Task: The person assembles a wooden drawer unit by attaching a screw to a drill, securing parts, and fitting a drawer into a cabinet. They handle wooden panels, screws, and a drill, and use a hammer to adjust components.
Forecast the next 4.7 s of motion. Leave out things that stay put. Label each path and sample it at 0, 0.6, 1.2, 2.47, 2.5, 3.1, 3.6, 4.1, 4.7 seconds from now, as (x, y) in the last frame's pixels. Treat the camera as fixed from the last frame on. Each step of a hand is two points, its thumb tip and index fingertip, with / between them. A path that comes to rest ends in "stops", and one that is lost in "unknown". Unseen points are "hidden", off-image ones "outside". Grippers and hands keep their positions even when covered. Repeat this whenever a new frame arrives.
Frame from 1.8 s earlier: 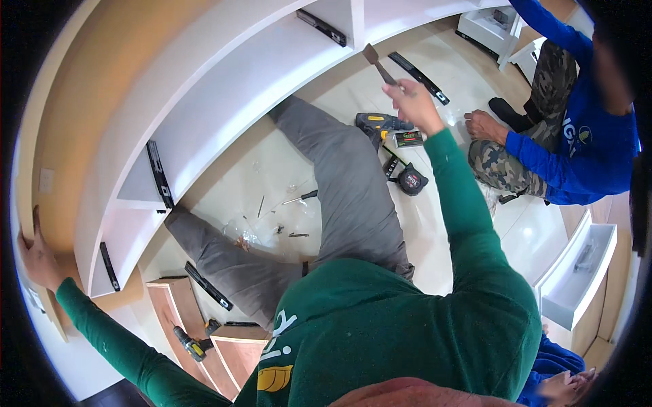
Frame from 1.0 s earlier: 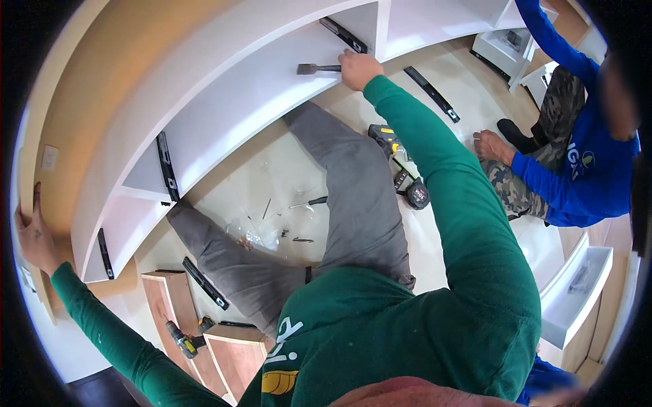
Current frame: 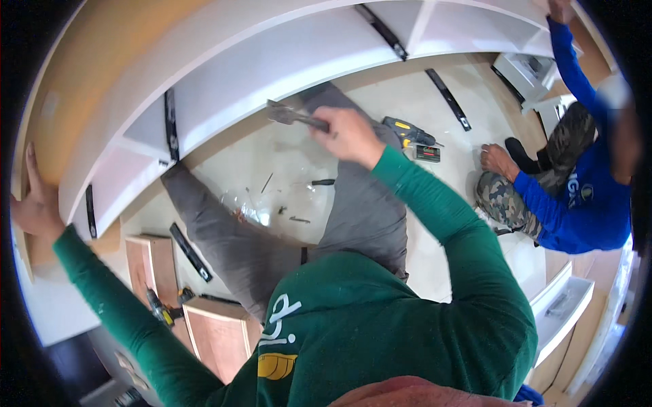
metal chisel with worn handle: (305, 120) (288, 177) (277, 194) hidden hidden hidden hidden hidden hidden
wide plywood drawer box: (219, 336) (219, 336) (222, 348) (303, 205) (306, 202) (366, 170) (395, 114) (407, 111) (409, 110)
left hand: (36, 179)/(34, 162) (147, 327)/(151, 329) (208, 335)/(198, 337) (286, 153)/(265, 140) (287, 152)/(268, 135) (162, 275)/(158, 265) (149, 208)/(148, 200) (148, 205)/(148, 197) (149, 202)/(149, 193)
right hand: (321, 133)/(325, 120) (284, 190)/(290, 183) (252, 205)/(250, 189) (439, 171)/(416, 148) (440, 171)/(418, 149) (426, 114)/(401, 120) (442, 86)/(417, 84) (437, 82)/(413, 80) (437, 82)/(413, 81)

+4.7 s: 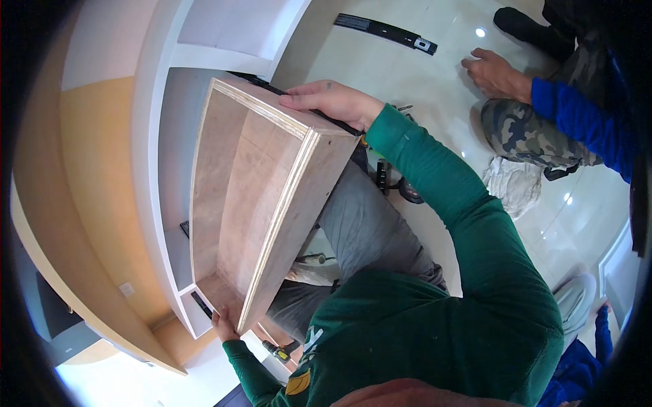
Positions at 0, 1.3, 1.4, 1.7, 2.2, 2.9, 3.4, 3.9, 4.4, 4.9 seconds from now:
wide plywood drawer box: (261, 198) (260, 202) (260, 201) (265, 201) (262, 206) (266, 202) (259, 235) (253, 217) (251, 215) (245, 211)
left hand: (224, 308)/(221, 302) (225, 311)/(223, 305) (225, 311)/(223, 305) (226, 312)/(223, 307) (229, 317)/(226, 311) (226, 306)/(223, 300) (233, 303)/(235, 296) (231, 312)/(224, 297) (228, 308)/(229, 296) (221, 300)/(223, 287)
right hand: (280, 100)/(277, 109) (282, 106)/(281, 111) (282, 106)/(282, 110) (291, 107)/(287, 111) (280, 108)/(279, 113) (310, 83)/(300, 87) (337, 11)/(334, 27) (311, 1)/(312, 17) (302, 2)/(304, 19) (288, 7)/(292, 21)

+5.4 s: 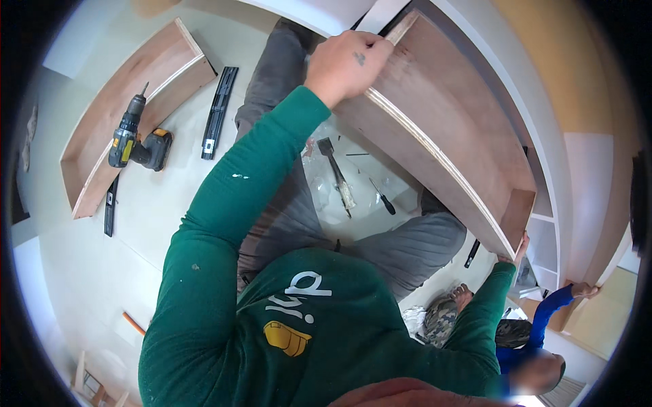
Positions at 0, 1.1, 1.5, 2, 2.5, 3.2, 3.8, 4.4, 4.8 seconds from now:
wide plywood drawer box: (443, 137) (475, 162) (457, 131) (445, 115) (452, 115) (465, 105) (458, 107) (448, 124) (458, 107)
left hand: (385, 46)/(382, 48) (395, 90)/(379, 35) (393, 102)/(357, 39) (385, 105)/(345, 75) (390, 94)/(347, 66) (403, 68)/(338, 22) (400, 90)/(357, 46) (388, 119)/(354, 74) (384, 77)/(346, 28)
right hand: (526, 233)/(517, 221) (523, 236)/(531, 235) (483, 188)/(501, 177) (493, 188)/(501, 185) (495, 177)/(502, 177) (498, 154)/(510, 156) (492, 167)/(505, 172) (484, 195)/(495, 197) (494, 160)/(506, 166)

